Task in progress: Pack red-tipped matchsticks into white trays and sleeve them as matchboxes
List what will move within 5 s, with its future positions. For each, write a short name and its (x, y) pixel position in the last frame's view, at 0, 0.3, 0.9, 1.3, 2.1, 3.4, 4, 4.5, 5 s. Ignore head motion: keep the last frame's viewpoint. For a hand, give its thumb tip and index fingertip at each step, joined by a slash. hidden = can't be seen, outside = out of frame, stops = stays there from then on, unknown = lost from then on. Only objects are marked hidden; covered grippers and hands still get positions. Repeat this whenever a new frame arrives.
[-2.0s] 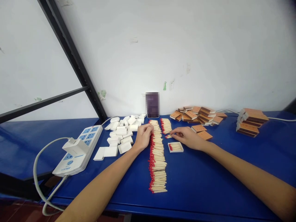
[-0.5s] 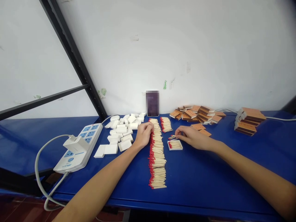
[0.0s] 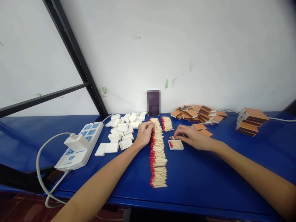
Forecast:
small bunch of red-tipped matchsticks: (174, 138) (174, 137) (175, 138) (175, 137) (177, 134) (174, 144) (174, 144) (174, 145) (177, 141)
right hand: (176, 136)/(175, 139) (177, 138)/(171, 135) (175, 137)/(174, 139) (177, 136)/(173, 137) (179, 135)/(182, 137) (182, 140)/(173, 140) (180, 136)/(179, 137) (176, 141)/(171, 139) (179, 146)/(175, 142)

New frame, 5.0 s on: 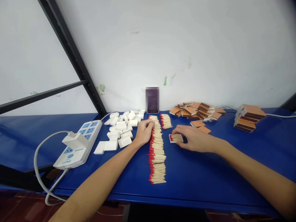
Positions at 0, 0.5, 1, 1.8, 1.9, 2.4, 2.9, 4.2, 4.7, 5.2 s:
brown matchbox sleeve: (205, 130) hidden hidden (190, 139) (189, 139) (187, 140) (182, 141) (249, 121) (250, 121) (251, 120)
white matchbox tray: (133, 123) (133, 123) (133, 123) (133, 123) (133, 123) (133, 123) (133, 123) hidden (137, 119) (137, 117)
left hand: (154, 122)/(153, 130) (164, 132)/(161, 136) (177, 159)/(176, 143) (182, 166)/(180, 145) (184, 168)/(180, 146) (180, 158)/(173, 145) (180, 157)/(175, 143) (144, 123)/(143, 121) (136, 125)/(143, 122) (140, 121)/(147, 117)
right hand: (178, 143)/(175, 139) (190, 128)/(192, 129) unknown

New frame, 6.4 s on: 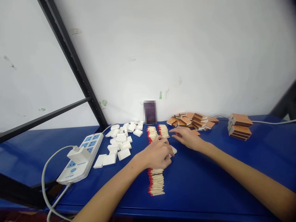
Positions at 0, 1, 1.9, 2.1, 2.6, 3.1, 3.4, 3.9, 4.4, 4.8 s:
right hand: (173, 135)/(169, 133) (166, 139)/(167, 140) (168, 141)/(167, 139) (168, 140)/(166, 138) (169, 140)/(169, 141) (171, 147)/(169, 146) (170, 142)/(169, 143) (171, 142)/(171, 143) (169, 144)/(169, 142) (169, 144)/(171, 145)

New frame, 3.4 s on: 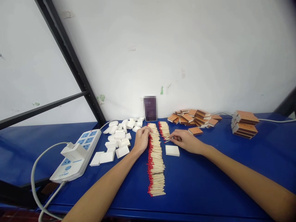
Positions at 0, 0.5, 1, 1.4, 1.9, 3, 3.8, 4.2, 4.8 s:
right hand: (171, 139)/(170, 141) (172, 139)/(172, 141) (171, 141)/(170, 140) (171, 141)/(172, 143) (170, 142)/(170, 143) (171, 140)/(172, 142) (170, 141)/(171, 143) (171, 147)/(172, 148) (171, 141)/(172, 144)

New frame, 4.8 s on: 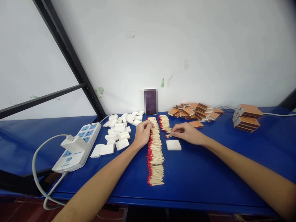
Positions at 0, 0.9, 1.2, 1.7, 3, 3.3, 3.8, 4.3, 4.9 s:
right hand: (170, 135)/(171, 137) (170, 136)/(171, 138) (170, 136)/(171, 137) (170, 136)/(170, 136) (170, 134)/(170, 136) (171, 133)/(170, 134) (171, 133)/(169, 135) (170, 133)/(171, 136) (169, 130)/(169, 131)

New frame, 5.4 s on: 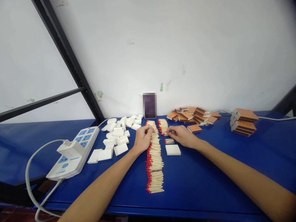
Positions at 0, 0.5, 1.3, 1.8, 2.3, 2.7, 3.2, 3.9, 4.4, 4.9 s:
right hand: (168, 134)/(168, 136) (169, 134)/(170, 137) (171, 136)/(170, 138) (174, 136)/(169, 136) (174, 135)/(167, 135) (174, 135)/(167, 134) (174, 135)/(167, 134) (174, 135)/(167, 134) (174, 135)/(168, 135) (171, 135)/(168, 136)

